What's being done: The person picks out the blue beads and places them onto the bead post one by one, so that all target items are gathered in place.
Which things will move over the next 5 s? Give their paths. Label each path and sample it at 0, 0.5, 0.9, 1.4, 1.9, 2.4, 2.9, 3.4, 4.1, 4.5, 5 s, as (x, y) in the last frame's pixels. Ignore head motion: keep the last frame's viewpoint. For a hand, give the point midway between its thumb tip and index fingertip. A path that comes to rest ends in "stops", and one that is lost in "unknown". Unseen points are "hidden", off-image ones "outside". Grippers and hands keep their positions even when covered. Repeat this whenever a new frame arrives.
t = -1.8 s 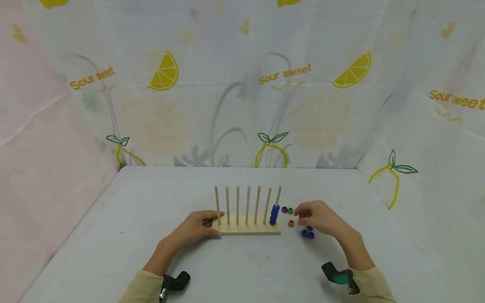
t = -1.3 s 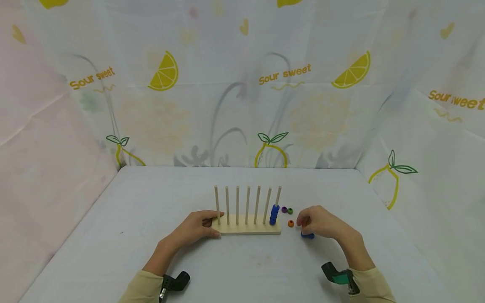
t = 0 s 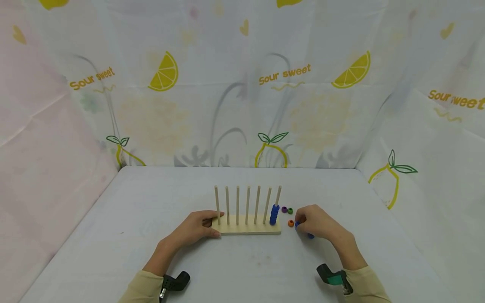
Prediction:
blue bead: (297, 224) (295, 217) (292, 211) (290, 206) (289, 197) (289, 194) (285, 189) (285, 187) (284, 185) (282, 185) (279, 187)
right hand: (294, 228) (290, 219) (288, 212) (284, 208) (284, 198) (283, 195) (280, 191) (279, 189) (279, 186) (277, 186) (273, 188)

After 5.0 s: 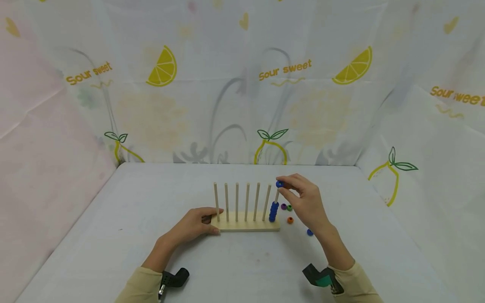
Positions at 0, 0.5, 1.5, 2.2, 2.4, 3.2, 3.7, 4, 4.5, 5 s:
blue bead: (279, 184) (276, 191) (275, 201) stops
right hand: (273, 185) (272, 194) (270, 204) (271, 205) (271, 204) (283, 210) (293, 219) (297, 224) (305, 230) (305, 233)

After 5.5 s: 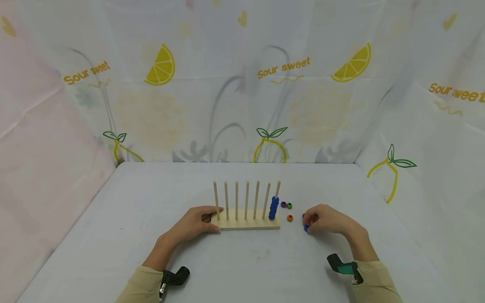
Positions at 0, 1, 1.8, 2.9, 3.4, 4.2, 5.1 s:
blue bead: (307, 227) (301, 219) (296, 204) (288, 193) (286, 186) (282, 180) (278, 185)
right hand: (303, 230) (298, 223) (291, 208) (283, 195) (282, 188) (278, 182) (274, 187)

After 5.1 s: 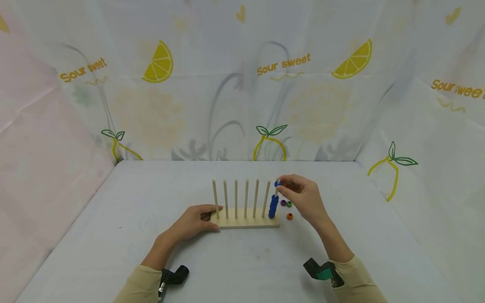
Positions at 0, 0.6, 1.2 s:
blue bead: (277, 183) (275, 192) (274, 194)
right hand: (273, 185) (272, 194) (272, 197)

